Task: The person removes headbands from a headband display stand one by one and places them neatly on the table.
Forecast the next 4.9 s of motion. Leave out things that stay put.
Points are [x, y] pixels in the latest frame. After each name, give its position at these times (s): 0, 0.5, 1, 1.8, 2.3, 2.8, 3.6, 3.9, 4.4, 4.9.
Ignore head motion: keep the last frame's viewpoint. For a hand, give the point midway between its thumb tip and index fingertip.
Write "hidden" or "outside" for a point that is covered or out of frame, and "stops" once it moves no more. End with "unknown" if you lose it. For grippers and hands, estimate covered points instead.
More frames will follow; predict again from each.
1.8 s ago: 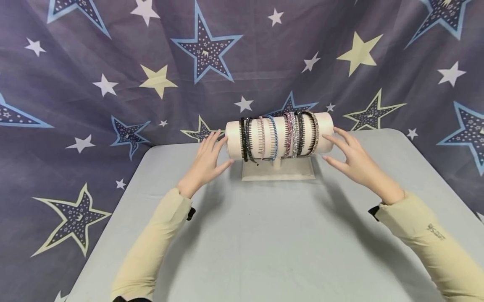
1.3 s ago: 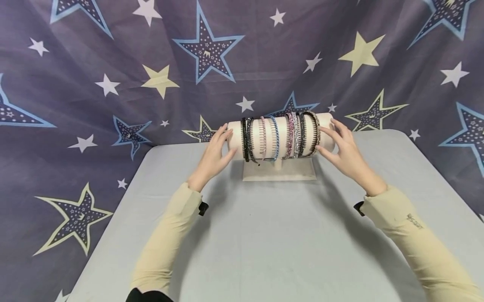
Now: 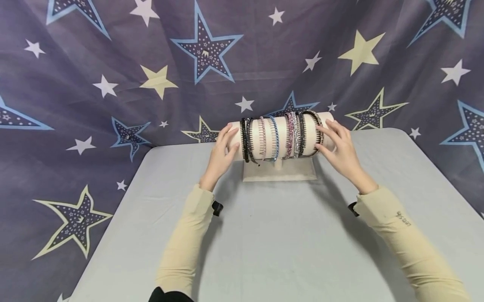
thin black headband with brown beads: [321, 130] [325, 130] [330, 129] [337, 128] [351, 125] [365, 122] [363, 131] [358, 138] [352, 146] [348, 153]
right hand: [312, 137] [317, 134] [323, 133] [331, 132] [347, 130] [363, 129] [369, 139] [366, 143] [361, 152] [355, 156]

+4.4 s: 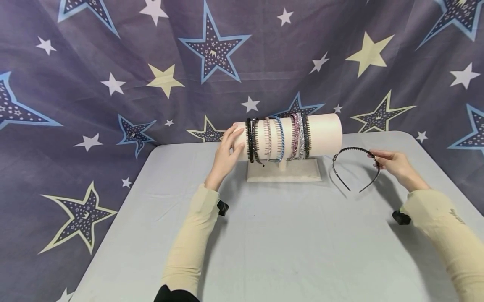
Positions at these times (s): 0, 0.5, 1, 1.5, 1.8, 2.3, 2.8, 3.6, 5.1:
thin black headband with brown beads: [358, 148] [352, 155] [352, 158] [353, 159] [353, 160] [356, 163] stops
right hand: [368, 154] [361, 158] [360, 161] [358, 162] [357, 162] [361, 161] [359, 157] [350, 149] [305, 149]

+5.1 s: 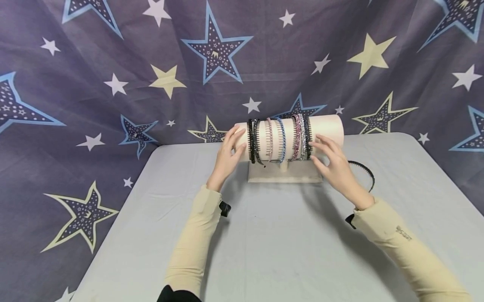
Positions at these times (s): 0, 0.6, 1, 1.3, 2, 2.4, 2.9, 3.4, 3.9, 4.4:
black toothed headband: [309, 136] [309, 136] [309, 135] [311, 134] [315, 133] [323, 130] [330, 128] [338, 126] [347, 125] [362, 123]
right hand: [306, 150] [303, 150] [304, 150] [304, 149] [312, 146] [319, 143] [327, 140] [334, 137] [343, 135] [359, 136]

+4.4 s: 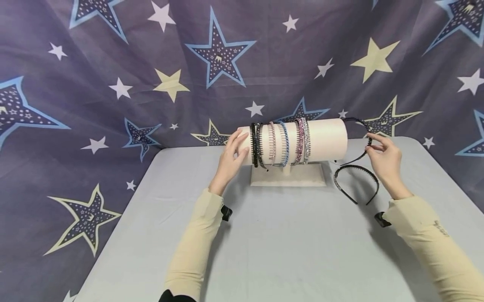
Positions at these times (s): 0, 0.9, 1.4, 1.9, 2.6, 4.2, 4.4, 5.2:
black toothed headband: [366, 127] [387, 144] [397, 152] [407, 161] [406, 164] stops
right hand: [363, 140] [399, 155] unknown

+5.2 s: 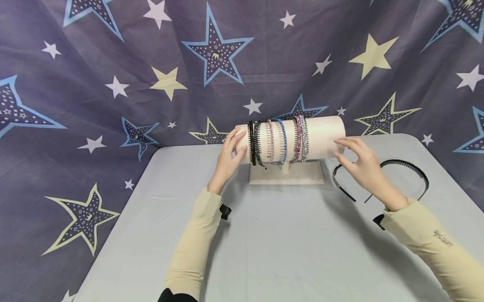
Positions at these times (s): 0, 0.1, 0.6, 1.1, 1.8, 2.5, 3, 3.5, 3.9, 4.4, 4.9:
silver rhinestone headband: [306, 137] [306, 137] [306, 137] [306, 137] [305, 135] [314, 132] [319, 131] [323, 128] stops
right hand: [330, 148] [325, 149] [305, 150] [299, 149] [298, 147] [306, 145] [313, 143] [320, 140] stops

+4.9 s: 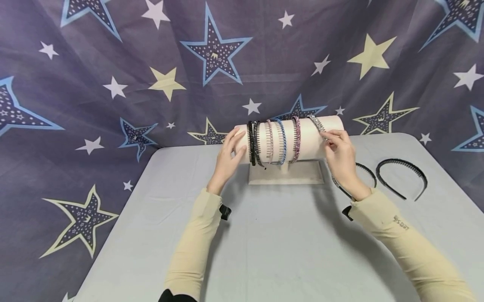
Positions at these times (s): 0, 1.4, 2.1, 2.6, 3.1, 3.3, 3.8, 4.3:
silver rhinestone headband: [321, 128] [340, 126] [350, 126] [365, 125] [371, 126] [372, 131] [383, 143] [397, 158]
right hand: [319, 138] [334, 135] [345, 133] [360, 134] [378, 144] [383, 148] [401, 159] [413, 170]

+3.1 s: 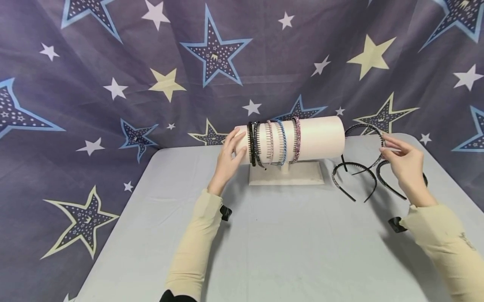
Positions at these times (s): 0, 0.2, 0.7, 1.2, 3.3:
silver rhinestone headband: [371, 127] [372, 131] [383, 144] [397, 159] hidden
right hand: [378, 145] [383, 149] [401, 160] [413, 170] unknown

